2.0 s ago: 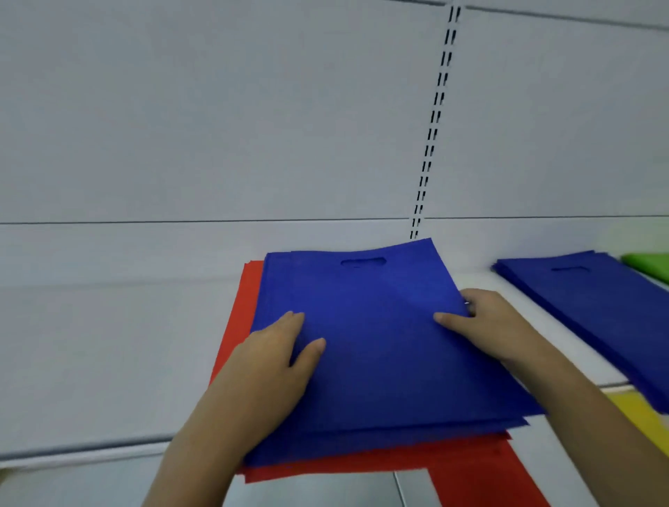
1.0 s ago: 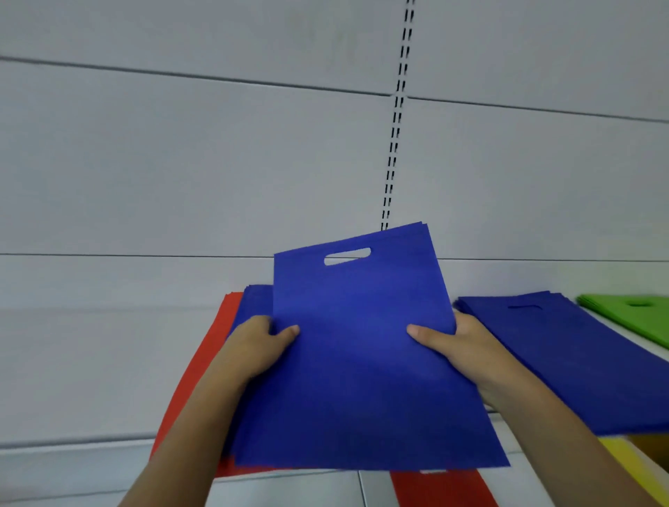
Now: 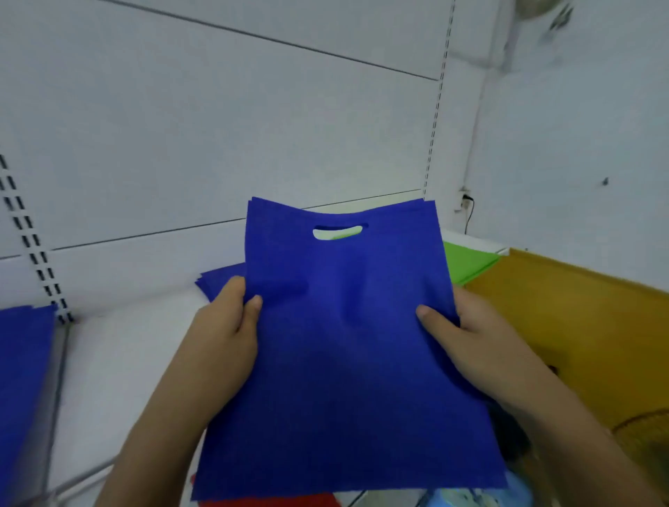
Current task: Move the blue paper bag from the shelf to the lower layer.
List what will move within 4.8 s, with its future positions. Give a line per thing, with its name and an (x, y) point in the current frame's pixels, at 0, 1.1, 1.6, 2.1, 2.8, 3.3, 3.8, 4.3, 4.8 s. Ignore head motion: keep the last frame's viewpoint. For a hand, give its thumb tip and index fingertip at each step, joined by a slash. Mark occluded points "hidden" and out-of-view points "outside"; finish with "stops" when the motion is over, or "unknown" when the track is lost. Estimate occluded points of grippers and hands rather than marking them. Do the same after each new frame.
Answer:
blue bags with cut-out handle: (345, 350) (294, 311) stops
blue bags with cut-out handle: (19, 382) (19, 382) (19, 382) outside outside hidden hidden outside (440, 309)
left hand: (257, 292)/(248, 316) (194, 314)/(191, 300) outside outside outside outside outside (420, 331)/(398, 345) (326, 271)/(313, 293)
right hand: (418, 299)/(402, 293) (287, 300)/(271, 284) (11, 388)/(58, 420) outside outside outside (306, 419)/(284, 432) (653, 386)/(640, 389) (447, 273)/(440, 271)

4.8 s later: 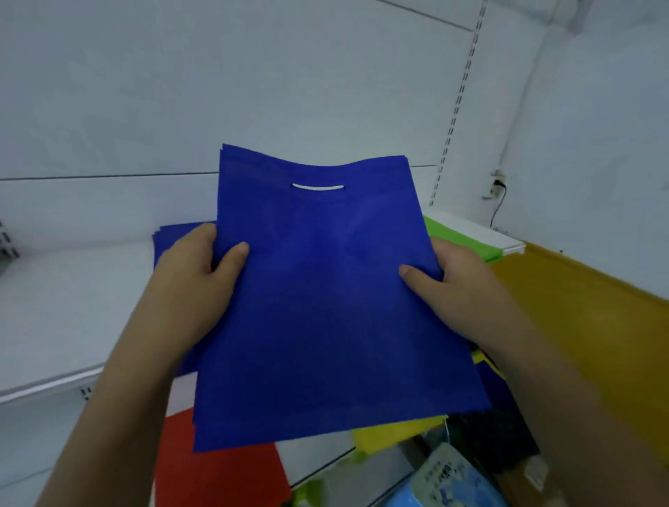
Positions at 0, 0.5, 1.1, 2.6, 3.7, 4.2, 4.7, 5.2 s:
blue bags with cut-out handle: (326, 303) (265, 283) outside stops
blue bags with cut-out handle: outside outside outside outside outside outside outside (200, 359)
left hand: (244, 237)/(227, 262) (194, 258)/(169, 263) (215, 291)/(210, 267) outside outside outside outside outside
right hand: (403, 261)/(397, 258) (310, 252)/(321, 239) (301, 268)/(291, 257) outside outside outside outside (202, 330)/(194, 327)

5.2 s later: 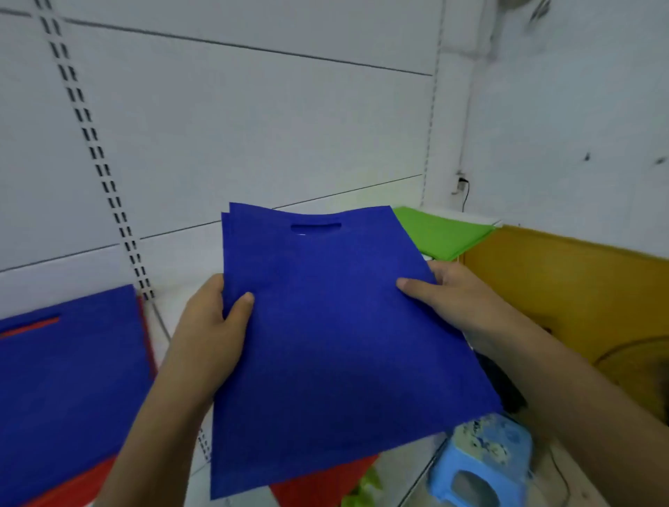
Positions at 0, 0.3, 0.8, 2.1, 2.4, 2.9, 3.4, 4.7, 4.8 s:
blue bags with cut-out handle: (329, 335) (385, 309) (373, 292) (302, 273) stops
blue bags with cut-out handle: (63, 387) (63, 387) (63, 387) (63, 387) (63, 387) (63, 387) (116, 400) (133, 390) (128, 392)
left hand: (246, 286)/(251, 282) (338, 263)/(339, 257) (342, 252)/(337, 264) (275, 332)/(248, 321) outside outside outside outside outside
right hand: (399, 279)/(390, 280) (464, 255)/(453, 246) (436, 235)/(440, 237) (346, 269)/(330, 262) (237, 354)/(212, 343) (90, 381)/(106, 363) (98, 346)/(150, 338) (113, 336)/(120, 347) (124, 333)/(125, 342)

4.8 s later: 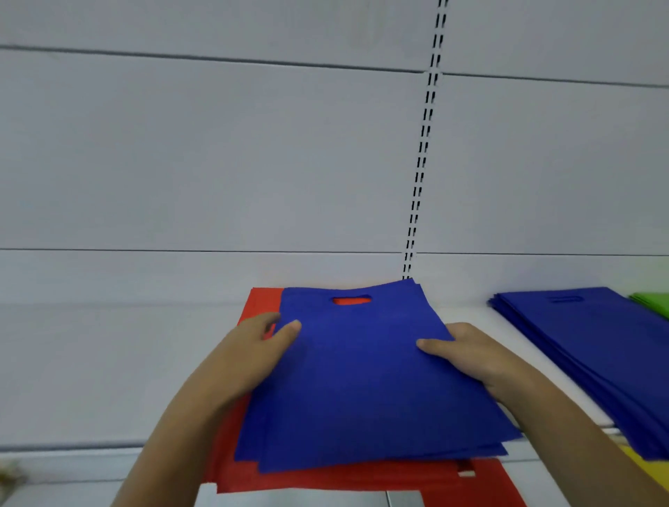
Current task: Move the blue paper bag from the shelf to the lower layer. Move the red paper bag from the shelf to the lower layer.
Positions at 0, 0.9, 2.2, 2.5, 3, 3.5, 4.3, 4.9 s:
blue bags with cut-out handle: (366, 376) (380, 367) outside outside (610, 365) (572, 345) stops
red bag with cut-out handle: (259, 305) (259, 305) (259, 305) (259, 305) (259, 305) (259, 305) (259, 305) (349, 374)
left hand: (299, 321)/(284, 313) (318, 321)/(305, 305) outside outside (574, 344)/(544, 307) (653, 383)/(629, 357) (282, 411)/(277, 386) (293, 362)/(259, 375)
right hand: (418, 338)/(412, 345) (438, 323)/(425, 319) outside outside outside outside (411, 363)/(438, 377) (394, 348)/(431, 362)

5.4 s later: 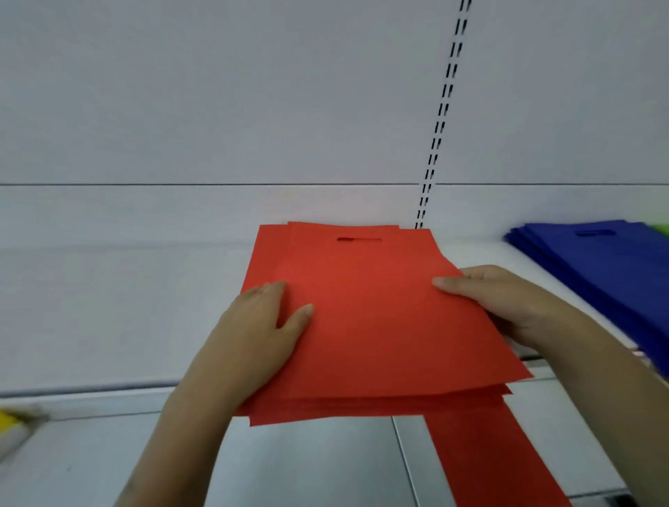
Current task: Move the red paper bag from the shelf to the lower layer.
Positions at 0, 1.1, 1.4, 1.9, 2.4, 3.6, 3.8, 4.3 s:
red bag with cut-out handle: (371, 314) (442, 299) (605, 337) outside outside outside outside outside
left hand: (313, 297)/(291, 277) (380, 254)/(394, 224) (570, 284)/(584, 255) outside outside outside outside outside
right hand: (432, 284)/(426, 294) (556, 283)/(544, 270) outside outside outside outside outside outside

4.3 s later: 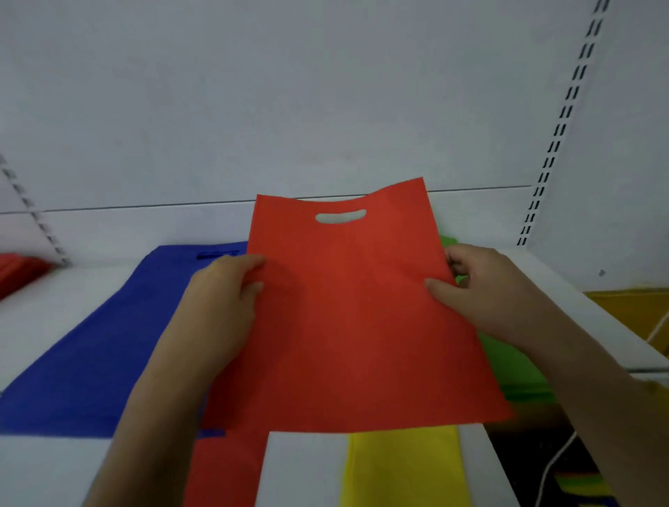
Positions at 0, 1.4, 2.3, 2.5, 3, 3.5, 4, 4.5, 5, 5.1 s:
red bag with cut-out handle: (347, 319) outside (200, 476) (203, 479) (210, 477) (212, 475) (207, 475) (210, 469) stops
left hand: (256, 277)/(259, 246) outside (140, 484)/(155, 469) (142, 486)/(158, 470) (151, 481)/(166, 468) (149, 480)/(163, 467) (150, 487)/(157, 468) outside outside outside
right hand: (425, 281)/(422, 276) outside (250, 473)/(249, 476) (249, 473)/(247, 475) (253, 477)/(253, 479) (253, 475)/(260, 469) (244, 479)/(249, 468) outside outside outside

